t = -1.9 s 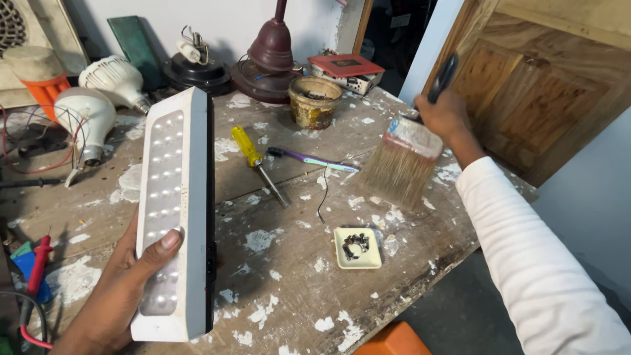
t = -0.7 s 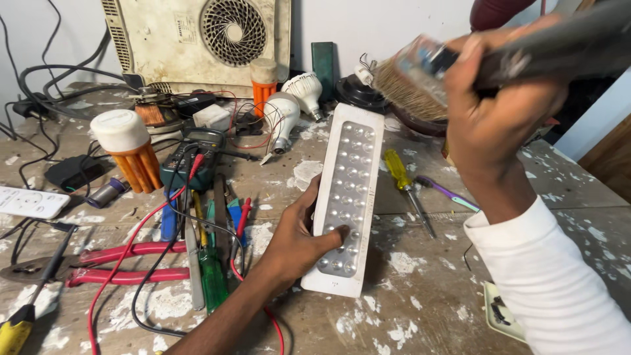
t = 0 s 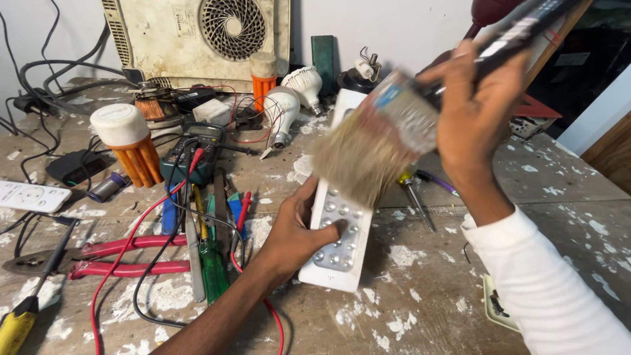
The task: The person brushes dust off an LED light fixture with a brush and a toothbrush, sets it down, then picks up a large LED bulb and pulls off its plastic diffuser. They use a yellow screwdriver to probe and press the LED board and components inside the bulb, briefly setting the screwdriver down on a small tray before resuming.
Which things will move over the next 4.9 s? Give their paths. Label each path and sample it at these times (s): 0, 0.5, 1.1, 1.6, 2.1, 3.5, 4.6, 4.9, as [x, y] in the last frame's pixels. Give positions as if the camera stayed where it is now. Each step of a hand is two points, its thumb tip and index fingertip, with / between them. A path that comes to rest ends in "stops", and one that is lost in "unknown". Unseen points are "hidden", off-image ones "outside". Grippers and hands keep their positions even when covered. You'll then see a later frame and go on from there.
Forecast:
black and white LED light fixture: [342, 205] [319, 190] [327, 197] [310, 182] [328, 190] [301, 190] [312, 212] [312, 215]
wide paintbrush with black handle: [404, 113] [399, 147] [410, 139] [413, 167] [442, 77] [403, 206] [596, 200] [585, 231]
left hand: [342, 228]/[334, 175] [324, 202]/[323, 198] [319, 206]/[331, 193] [293, 189]/[340, 191] [313, 190]/[343, 201] [284, 166]/[316, 180] [299, 184]/[316, 199] [300, 186]/[315, 202]
right hand: [464, 48]/[499, 21] [466, 86]/[498, 66] [465, 73]/[472, 68] [472, 91]/[483, 82] [511, 37]/[596, 9] [431, 121]/[427, 115] [588, 145]/[586, 159] [569, 180]/[578, 200]

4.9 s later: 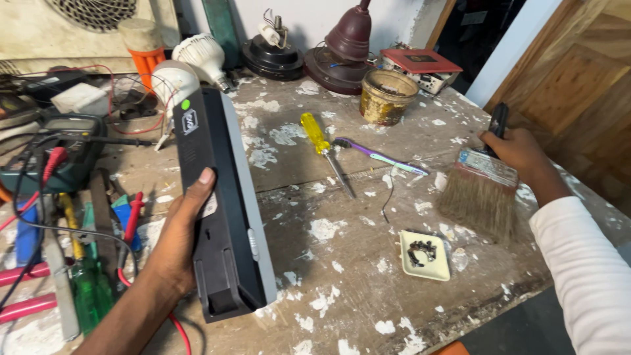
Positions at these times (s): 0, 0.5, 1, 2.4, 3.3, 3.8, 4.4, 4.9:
black and white LED light fixture: [225, 204] [241, 200] [259, 183] [263, 219] [264, 223] [251, 226] stops
wide paintbrush with black handle: [486, 173] [471, 181] stops
yellow-handled screwdriver: [324, 150] [324, 150] [324, 150] [324, 150] [338, 98] [261, 155] [260, 224] [304, 180]
left hand: [205, 174]/[233, 188] [225, 175]/[241, 178] [259, 175]/[257, 162] [221, 292]/[214, 274] [242, 254]/[252, 206] [236, 221]/[212, 184] [251, 266]/[220, 244] [97, 234]/[53, 146]
right hand: [471, 128]/[480, 146] [415, 144]/[423, 133] [282, 228]/[281, 165] [286, 220]/[294, 195] [343, 126]/[347, 138] [279, 168]/[275, 145] [279, 229]/[258, 208] [311, 193]/[304, 167]

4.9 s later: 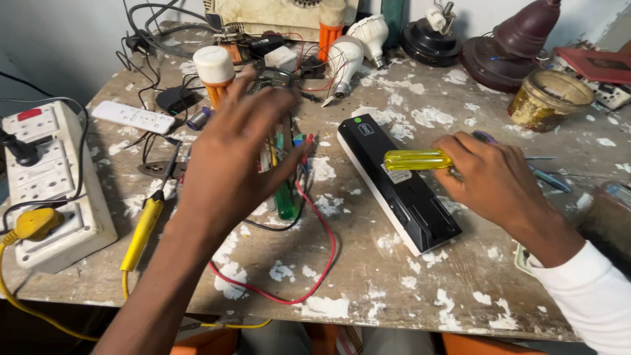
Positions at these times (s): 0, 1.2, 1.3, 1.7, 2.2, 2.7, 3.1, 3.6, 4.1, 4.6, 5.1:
black and white LED light fixture: [397, 184] [399, 193] [395, 192] [396, 221] [397, 232] [400, 193] [399, 175] [410, 183] [408, 193] [417, 152] [439, 119]
yellow-handled screwdriver: [439, 160] [422, 153] [423, 156] [439, 163] [439, 163] [434, 160] stops
left hand: [311, 151]/[311, 91] [403, 181]/[405, 132] [412, 176]/[416, 132] [405, 160]/[411, 150] [398, 159]/[405, 146] [352, 205]/[388, 147] [378, 196]/[371, 155] [349, 214]/[366, 150] [341, 218]/[346, 171] [385, 172]/[376, 126] [382, 113]/[366, 115]
right hand: [439, 173]/[441, 148] [428, 162]/[427, 149] [430, 164]/[429, 151] [372, 184]/[365, 153] [348, 185]/[340, 140] [437, 178]/[437, 147] [395, 232]/[408, 156] [441, 218]/[426, 147] [440, 234]/[425, 169] [441, 197]/[434, 128] [540, 119]/[515, 122]

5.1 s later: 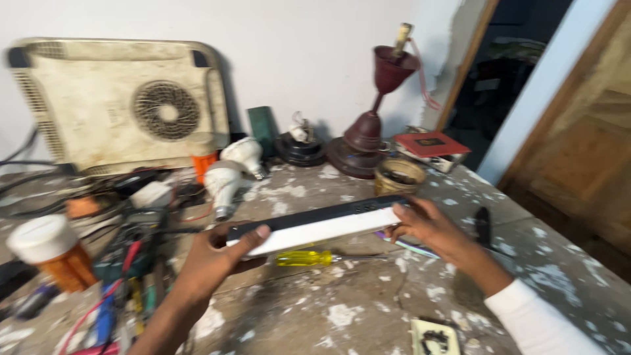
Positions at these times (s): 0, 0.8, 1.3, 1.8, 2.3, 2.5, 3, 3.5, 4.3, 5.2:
black and white LED light fixture: [315, 225] [346, 213] [304, 191] [296, 186] [291, 181] stops
large white LED bulb body: [224, 193] [224, 193] [224, 193] [224, 193] [218, 182] [224, 188] [221, 183] [203, 139] [270, 248] [299, 289]
translucent plastic diffuser dome: [223, 174] [223, 174] [223, 174] [223, 174] [217, 171] [225, 172] [221, 169] [199, 117] [264, 225] [263, 295]
left hand: [262, 232]/[254, 231] [290, 238]/[299, 191] [267, 218]/[259, 194] [266, 211]/[257, 186] [262, 187]/[246, 173] [241, 185]/[213, 173] [242, 186]/[209, 181] [202, 119]/[219, 136] [289, 269]/[284, 249] [264, 333]/[264, 260]
right hand: [395, 204]/[381, 206] [396, 244]/[391, 196] [341, 208]/[330, 176] [337, 201]/[326, 172] [332, 194]/[325, 169] [327, 192]/[321, 168] [303, 208]/[295, 192] [303, 206]/[299, 188] [279, 259]/[274, 219] [297, 323]/[288, 256]

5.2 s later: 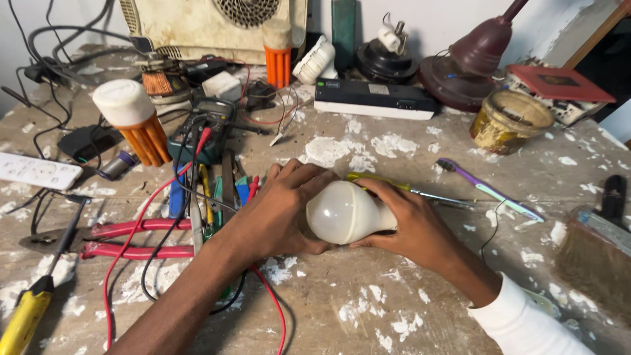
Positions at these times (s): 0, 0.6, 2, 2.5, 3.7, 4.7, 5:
large white LED bulb body: [373, 215] [371, 226] [393, 204] [387, 214] [386, 221] [376, 200] [386, 228]
translucent plastic diffuser dome: [332, 211] [333, 223] [335, 205] [333, 221] [336, 222] [324, 205] [348, 229]
left hand: [323, 249]/[333, 177] [321, 268]/[335, 183] [347, 252]/[338, 178] [356, 276]/[338, 195] [357, 270]/[347, 210] [336, 250]/[326, 171] [335, 271]/[354, 187]
right hand: [355, 247]/[359, 179] [355, 269]/[354, 191] [416, 205]/[380, 186] [415, 206]/[381, 191] [408, 193]/[374, 206] [441, 187]/[404, 148] [369, 261]/[367, 186]

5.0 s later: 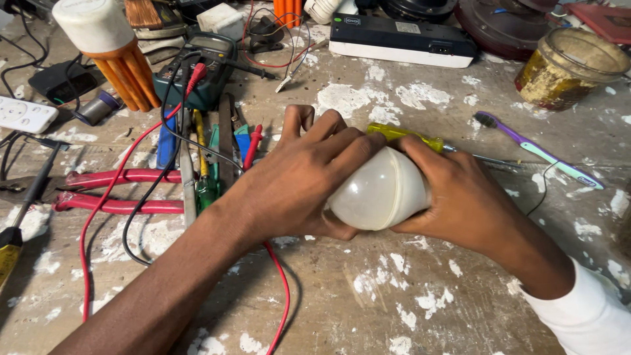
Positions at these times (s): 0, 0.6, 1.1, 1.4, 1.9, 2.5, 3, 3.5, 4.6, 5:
large white LED bulb body: [411, 189] [407, 190] [405, 193] [405, 192] [407, 189] [451, 177] [458, 181] [438, 181] [425, 181] [419, 179]
translucent plastic diffuser dome: [365, 190] [375, 198] [371, 199] [372, 197] [361, 188] [345, 150] [350, 160] [339, 145] [309, 113] [303, 98]
left hand: [348, 236]/[376, 139] [367, 215]/[388, 137] [350, 215]/[387, 138] [345, 212]/[387, 138] [365, 225]/[383, 140] [364, 221]/[369, 96] [359, 217]/[367, 117] [351, 189]/[336, 100] [295, 159]/[308, 140] [305, 159]/[307, 133]
right hand: [387, 227]/[389, 142] [381, 218]/[394, 159] [383, 219]/[391, 164] [390, 213]/[391, 161] [389, 211]/[395, 159] [399, 195]/[425, 132] [386, 207]/[418, 142] [380, 216]/[397, 139] [375, 213]/[394, 143] [377, 212]/[398, 152]

